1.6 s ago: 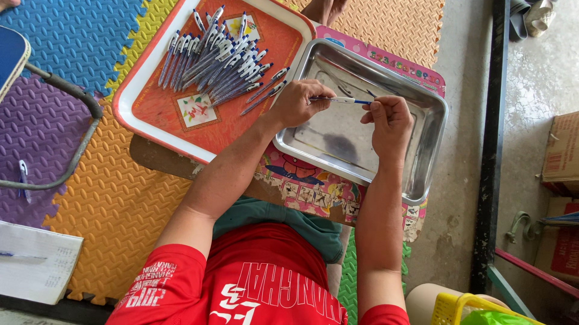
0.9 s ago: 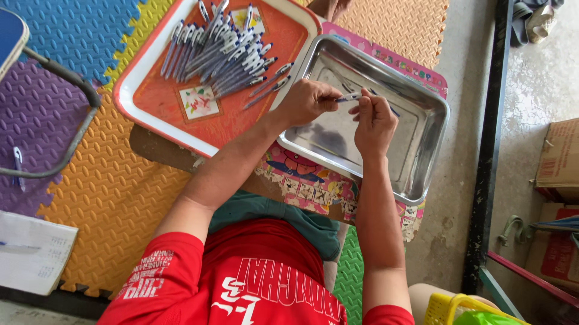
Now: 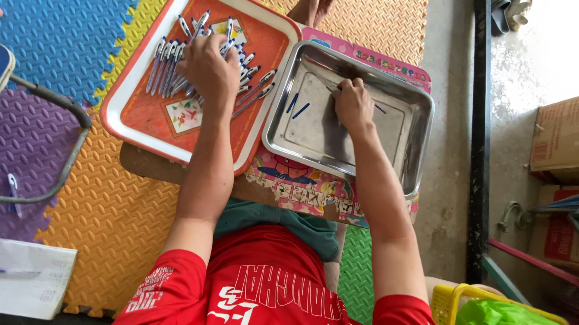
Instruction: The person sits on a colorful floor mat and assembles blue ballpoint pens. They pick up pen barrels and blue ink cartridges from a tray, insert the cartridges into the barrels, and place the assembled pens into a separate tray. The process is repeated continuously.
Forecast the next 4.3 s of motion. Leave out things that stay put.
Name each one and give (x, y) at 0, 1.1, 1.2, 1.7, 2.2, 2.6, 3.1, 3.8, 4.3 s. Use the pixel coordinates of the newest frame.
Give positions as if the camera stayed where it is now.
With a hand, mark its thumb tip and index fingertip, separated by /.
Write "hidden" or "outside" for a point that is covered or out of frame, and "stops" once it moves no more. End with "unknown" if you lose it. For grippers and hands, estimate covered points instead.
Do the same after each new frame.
clear pen barrel with white clip: hidden (334, 160) (341, 152) (341, 144) (311, 75) (298, 54) (306, 155) (311, 179) (306, 173)
thin blue ink refill: (379, 108) (379, 108) (379, 108) (379, 108) (334, 112) (305, 114) (351, 159) hidden hidden
short blue pen plunger: (301, 110) (301, 110) (301, 110) (301, 110) (301, 110) (308, 121) (350, 157) (331, 171) (350, 178)
left hand: (232, 47)/(223, 40) (330, 157)/(327, 154) (332, 151)/(329, 148) (336, 142)/(334, 141) (306, 78)/(304, 81) (293, 62)/(299, 54) (308, 154)/(318, 151) (312, 174)/(317, 177) (304, 168)/(313, 175)
right hand: (336, 91)/(342, 89) (364, 156)/(363, 150) (366, 157)/(364, 151) (362, 152)/(362, 142) (364, 107)/(363, 108) (319, 118)/(319, 117) (363, 166)/(360, 162) (343, 184)/(336, 177) (366, 179)/(364, 176)

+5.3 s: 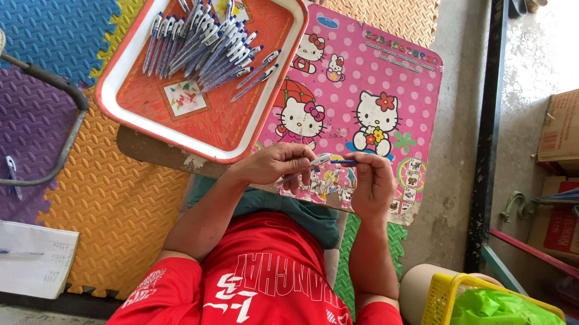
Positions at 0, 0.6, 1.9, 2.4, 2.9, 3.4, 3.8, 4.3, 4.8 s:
clear pen barrel with white clip: (306, 168) (309, 169) (317, 170) (309, 140) (325, 110) (328, 105) (329, 107) (324, 113) (321, 112)
left hand: (309, 161)/(315, 169) (309, 166)/(313, 173) (315, 166)/(323, 170) (306, 142)/(321, 139) (322, 113)/(331, 105) (332, 101)/(343, 100) (331, 100)/(338, 106) (329, 106)/(336, 107) (325, 104)/(333, 109)
right hand: (365, 162)/(358, 162) (365, 164)/(359, 164) (345, 162)/(339, 158) (332, 119)/(329, 120) (347, 88)/(341, 91) (361, 85)/(355, 89) (358, 87)/(352, 90) (364, 94)/(355, 95) (367, 96)/(359, 95)

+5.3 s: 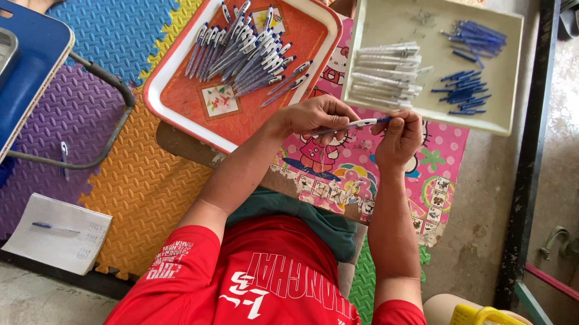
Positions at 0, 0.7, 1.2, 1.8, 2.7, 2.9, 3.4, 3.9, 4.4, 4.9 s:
cream rectangular parts tray: (432, 61) (432, 61) (432, 61) (432, 61) (432, 61) (432, 61) (432, 61) (432, 61) (432, 61) (400, 120)
left hand: (348, 120)/(358, 124) (350, 122)/(358, 123) (350, 119)/(359, 122) (349, 120)/(358, 122) (320, 81)/(326, 76) (262, 57)/(268, 52) (275, 87)/(255, 52) (262, 110)/(257, 100) (283, 76)/(260, 40) (332, 163)/(337, 150)
right hand: (401, 119)/(393, 116) (380, 121)/(379, 114) (391, 116)/(390, 111) (394, 115)/(397, 111) (409, 114)/(413, 106) (431, 120)/(432, 114) (455, 115)/(453, 109) (437, 112)/(435, 106) (498, 132)/(506, 126) (451, 115)/(451, 110)

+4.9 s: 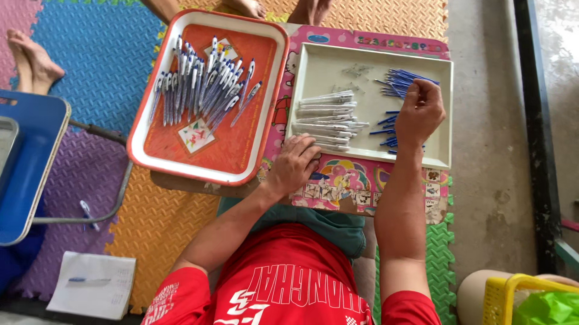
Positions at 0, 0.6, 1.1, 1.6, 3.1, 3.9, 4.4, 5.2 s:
cream rectangular parts tray: (371, 105) (371, 107) (364, 112) (355, 119) stops
clear pen barrel with white clip: hidden (328, 140) (320, 159) (310, 169) (326, 101) (325, 94) (322, 96) (327, 100)
thin blue ink refill: hidden hidden hidden hidden hidden hidden (388, 119) (362, 101)
left hand: (319, 162)/(321, 148) (312, 153)/(318, 152) (301, 160)/(311, 157) (293, 166)/(300, 166) (310, 100)/(315, 101) (309, 98)/(313, 97) (310, 101)/(313, 98) (310, 102)/(317, 100)
right hand: (419, 87)/(417, 82) (408, 86)/(405, 82) (412, 87)/(408, 83) (394, 90)/(392, 87) (357, 104)/(352, 100) (396, 91)/(396, 84) (389, 111)/(390, 106) (368, 104)/(365, 102)

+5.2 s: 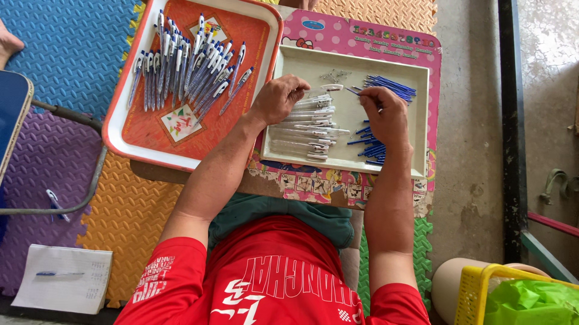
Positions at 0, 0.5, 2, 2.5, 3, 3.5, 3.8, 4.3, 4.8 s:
clear pen barrel with white clip: (321, 88) (322, 93) (323, 87) (325, 95) (325, 95) (326, 97) (326, 98) (325, 101) (326, 90)
short blue pen plunger: hidden hidden (366, 129) (358, 115) (350, 98) (352, 100) (350, 102) (349, 96) (349, 90)
right hand: (364, 96)/(361, 94) (363, 96)/(360, 96) (366, 120)/(367, 115) (355, 99)/(350, 96) (358, 99)/(354, 92) (360, 100)/(357, 94) (356, 101)/(354, 96) (349, 106)/(350, 98) (357, 91)/(356, 90)

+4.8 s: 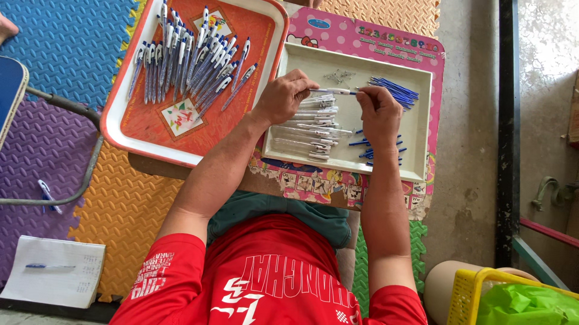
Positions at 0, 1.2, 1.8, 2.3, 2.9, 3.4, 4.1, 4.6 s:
clear pen barrel with white clip: (331, 91) (337, 91) (340, 93) (340, 94) (232, 24) (254, 34) (291, 83) (311, 103)
left hand: (311, 90)/(318, 87) (318, 95)/(326, 91) (323, 97)/(329, 92) (325, 102)/(340, 86) (229, 38)/(225, 21) (250, 38)/(250, 30) (299, 95)/(299, 54) (307, 114)/(323, 78)
right hand: (361, 93)/(361, 92) (371, 88)/(373, 86) (366, 90)/(367, 90) (356, 92)/(359, 91) (355, 96)/(356, 93) (343, 104)/(343, 101) (344, 103)/(344, 99) (349, 97)/(350, 88)

